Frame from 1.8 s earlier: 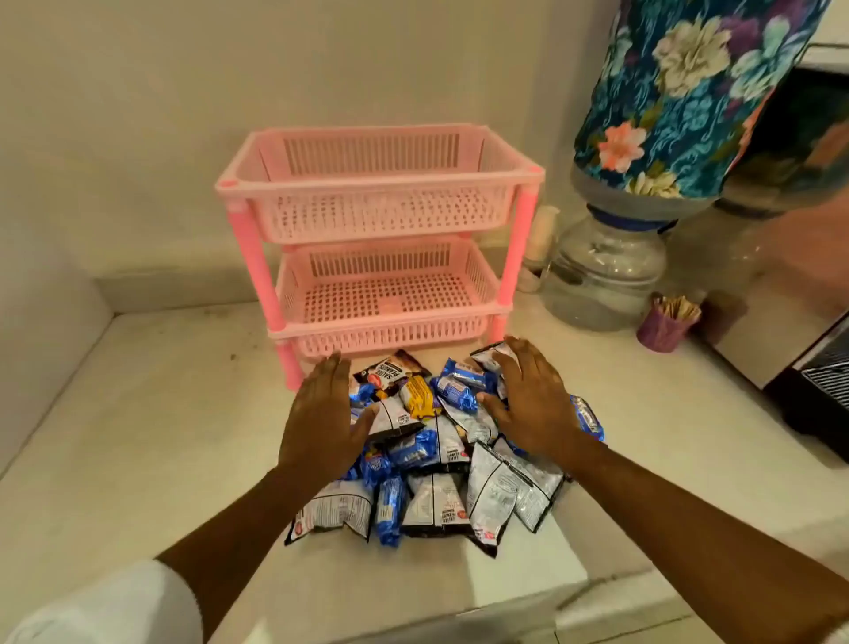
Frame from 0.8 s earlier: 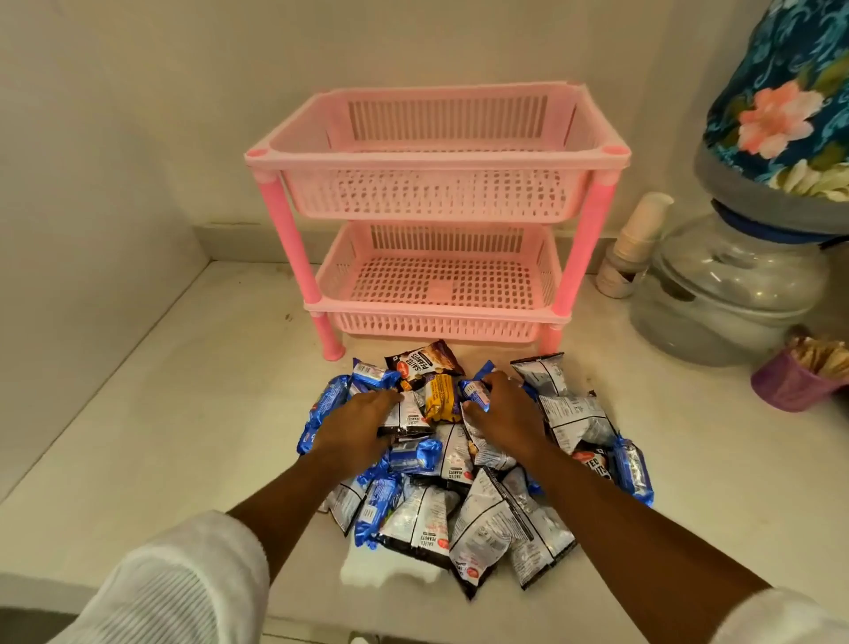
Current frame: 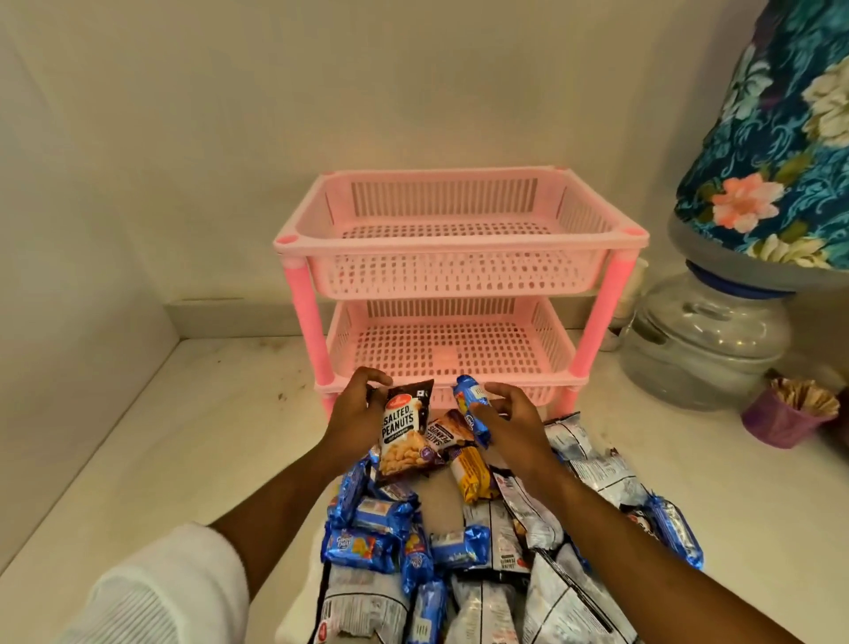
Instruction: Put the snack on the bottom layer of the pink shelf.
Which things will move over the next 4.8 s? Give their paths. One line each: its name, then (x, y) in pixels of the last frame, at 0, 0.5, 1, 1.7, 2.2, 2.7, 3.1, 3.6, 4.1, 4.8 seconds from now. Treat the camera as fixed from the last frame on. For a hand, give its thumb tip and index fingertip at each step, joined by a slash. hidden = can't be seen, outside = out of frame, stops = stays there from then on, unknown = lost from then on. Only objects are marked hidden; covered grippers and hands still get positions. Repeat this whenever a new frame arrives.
salted peanuts packet: (402, 430) (410, 355) (398, 364) (396, 351) (391, 361) (380, 359) (372, 358) stops
blue biscuit pack: (472, 401) (445, 342) (436, 338) (411, 369) (409, 366) stops
salted peanuts packet: (447, 432) (447, 432) (447, 432) (447, 432) (447, 432) (447, 432) (447, 432) (424, 447) (430, 442) (482, 360)
blue biscuit pack: (397, 457) (397, 457) (397, 457) (397, 457) (397, 457) (397, 457) (397, 457) (409, 455) (403, 441) (426, 367)
left hand: (380, 388)/(390, 385) (379, 337)/(391, 329) (407, 316)/(396, 328) (386, 370)/(394, 337) (385, 376)/(388, 347) (400, 369)/(400, 346) (413, 451)/(421, 440) (397, 477)/(400, 443) (393, 455)/(392, 428) (440, 354)/(431, 364)
right hand: (475, 402)/(485, 386) (441, 344)/(458, 334) (428, 339)/(448, 329) (400, 372)/(426, 360) (395, 365)/(420, 366) (432, 346)/(441, 342) (471, 430)/(473, 417) (442, 458)/(424, 421) (451, 445)/(439, 421) (475, 343)/(486, 333)

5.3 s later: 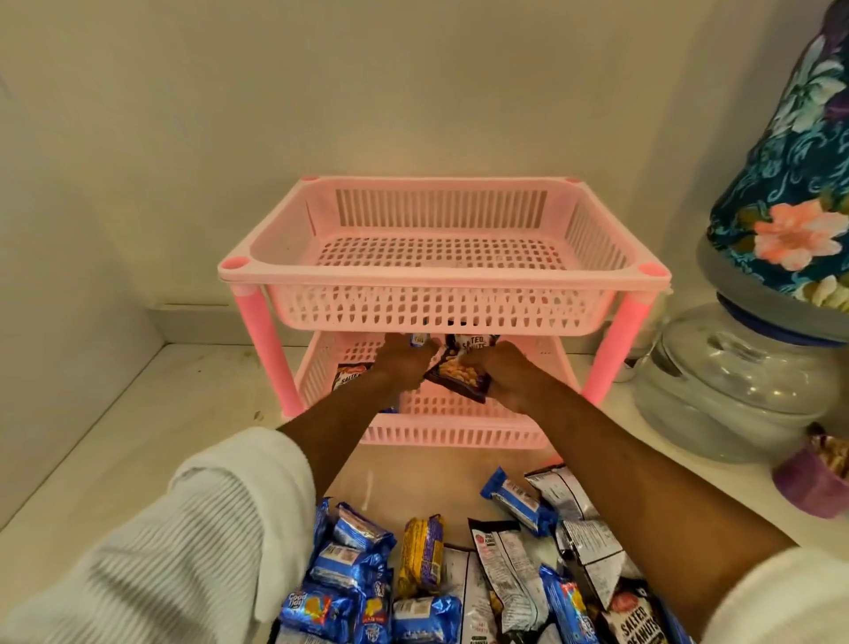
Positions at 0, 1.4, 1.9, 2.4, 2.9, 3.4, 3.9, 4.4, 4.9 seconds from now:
salted peanuts packet: (463, 367) (455, 391) (451, 385) stops
blue biscuit pack: (421, 344) (417, 398) (409, 389) stops
blue biscuit pack: (320, 526) (320, 526) (320, 526) (315, 523) (311, 521) (300, 514) (308, 500) (424, 391) (502, 351)
blue biscuit pack: (362, 530) (362, 530) (362, 530) (362, 530) (362, 530) (349, 517) (362, 516) (489, 406) (495, 401)
left hand: (438, 340)/(427, 336) (406, 399)/(408, 379) (398, 388)/(409, 388) (343, 528)/(348, 520) (308, 548)/(288, 509) (304, 536)/(287, 528) (310, 514)/(293, 502) (417, 410)/(410, 377) (492, 368)/(485, 338)
right hand: (458, 363)/(456, 357) (461, 400)/(477, 389) (468, 375)/(483, 370) (434, 504)/(429, 493) (371, 536)/(386, 512) (341, 536)/(363, 512) (357, 533)/(373, 489) (495, 428)/(501, 387) (514, 398)/(509, 386)

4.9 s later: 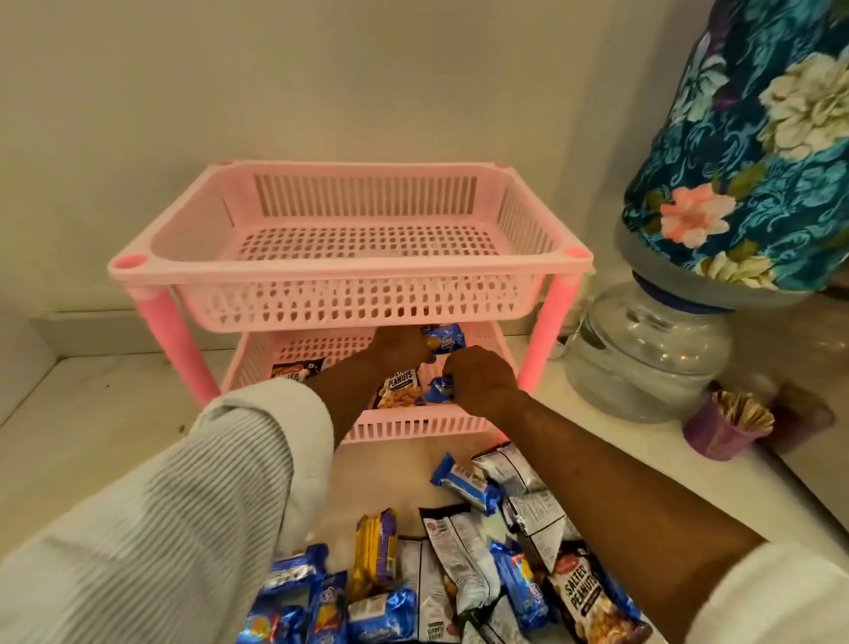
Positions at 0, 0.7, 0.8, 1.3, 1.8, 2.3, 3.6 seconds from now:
blue biscuit pack: (443, 339) (449, 368) (450, 371) (453, 378) stops
blue biscuit pack: (439, 389) (446, 397) (446, 397) (462, 396) stops
salted peanuts packet: outside outside outside outside outside outside (250, 564)
blue biscuit pack: (293, 570) (293, 570) (293, 570) (293, 570) (293, 570) (286, 567) (331, 478)
left hand: (434, 356)/(426, 326) (449, 382)/(451, 362) (452, 382)/(451, 359) (406, 361)/(421, 347) (260, 537)/(277, 530) outside/(235, 598) (219, 579)/(232, 560)
right hand: (457, 385)/(452, 373) (466, 390)/(465, 380) (464, 391)/(466, 380) (473, 384)/(461, 376) (380, 528)/(373, 512) (287, 596)/(288, 543) (337, 487)/(320, 488)

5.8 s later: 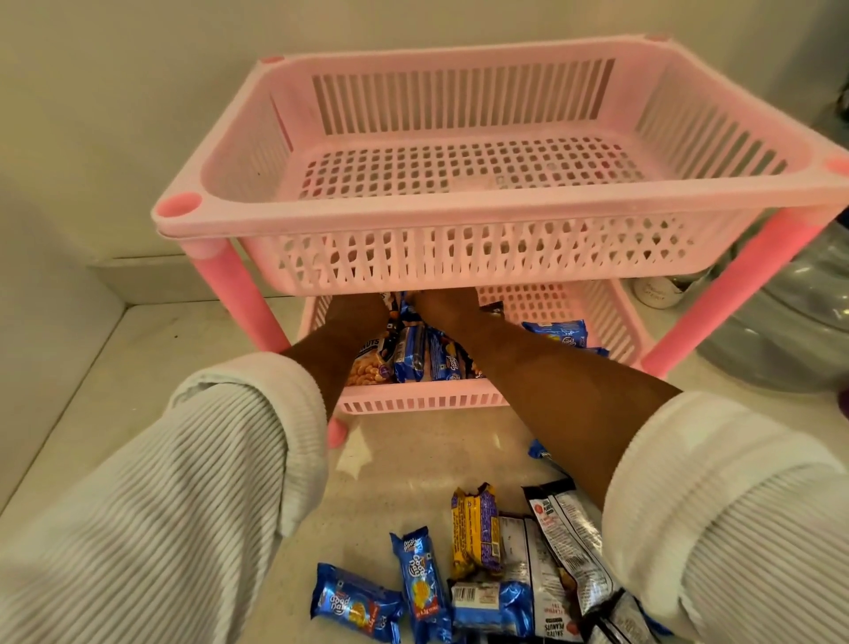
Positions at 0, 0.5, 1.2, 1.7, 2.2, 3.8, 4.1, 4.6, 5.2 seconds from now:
salted peanuts packet: (393, 319) (384, 311) (370, 300) stops
blue biscuit pack: (421, 582) (421, 582) (421, 582) (417, 562) (388, 578) hidden hidden hidden (450, 301)
salted peanuts packet: (533, 574) (533, 574) (533, 574) (530, 592) (534, 532) hidden hidden hidden (478, 301)
left hand: (379, 317)/(374, 311) (395, 319)/(402, 281) (424, 556)/(404, 525) (442, 570)/(405, 528) (396, 539)/(376, 521) unknown
right hand: (413, 292)/(413, 279) (449, 286)/(449, 296) (523, 548)/(533, 542) (494, 557)/(517, 527) (550, 508)/(544, 493) unknown

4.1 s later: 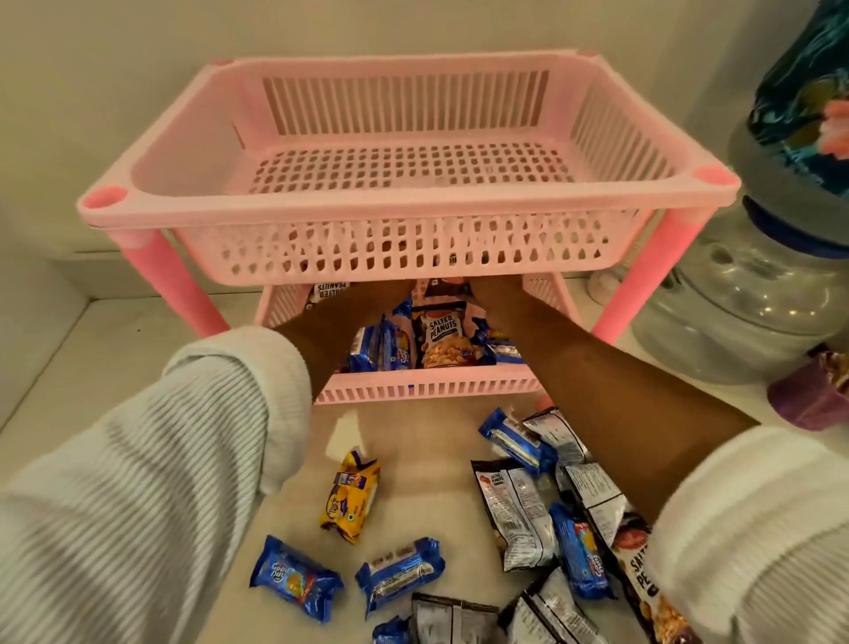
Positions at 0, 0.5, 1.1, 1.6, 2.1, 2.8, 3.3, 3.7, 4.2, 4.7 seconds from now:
blue biscuit pack: (399, 572) (399, 572) (399, 572) (399, 572) (399, 572) (415, 551) (446, 492) (446, 427) (375, 310) (402, 287)
salted peanuts packet: (515, 513) (515, 513) (515, 513) (515, 513) (515, 513) (497, 489) (500, 455) (489, 409) (498, 291) (483, 283)

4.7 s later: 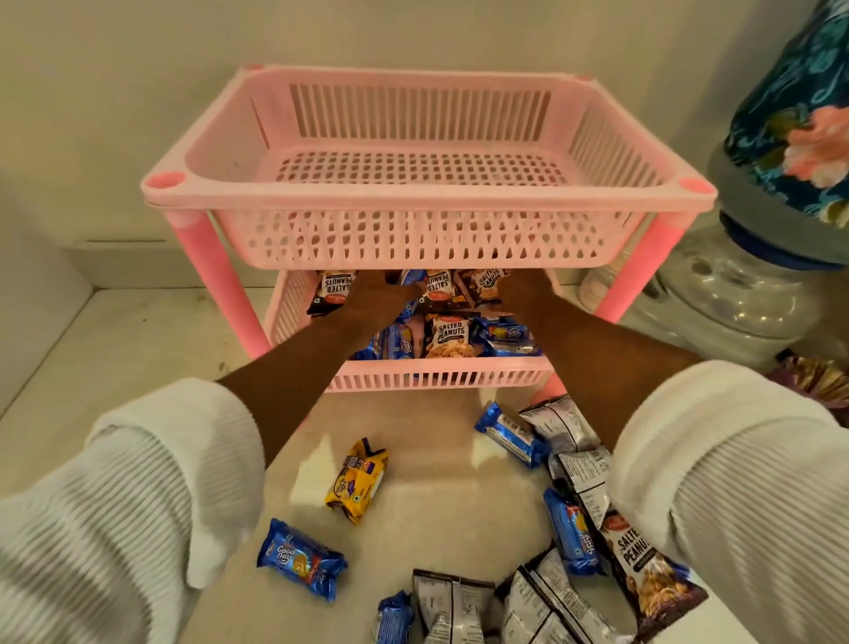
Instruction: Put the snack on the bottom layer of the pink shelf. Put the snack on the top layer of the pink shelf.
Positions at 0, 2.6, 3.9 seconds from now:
blue biscuit pack: (410, 283) (326, 227) (326, 227)
yellow biscuit pack: (357, 479) (357, 479) (362, 501)
left hand: (424, 284)/(408, 272) (315, 188)/(331, 178) (291, 589)/(307, 540)
right hand: (498, 287)/(494, 283) (454, 440)/(444, 435) (373, 521)/(363, 469)

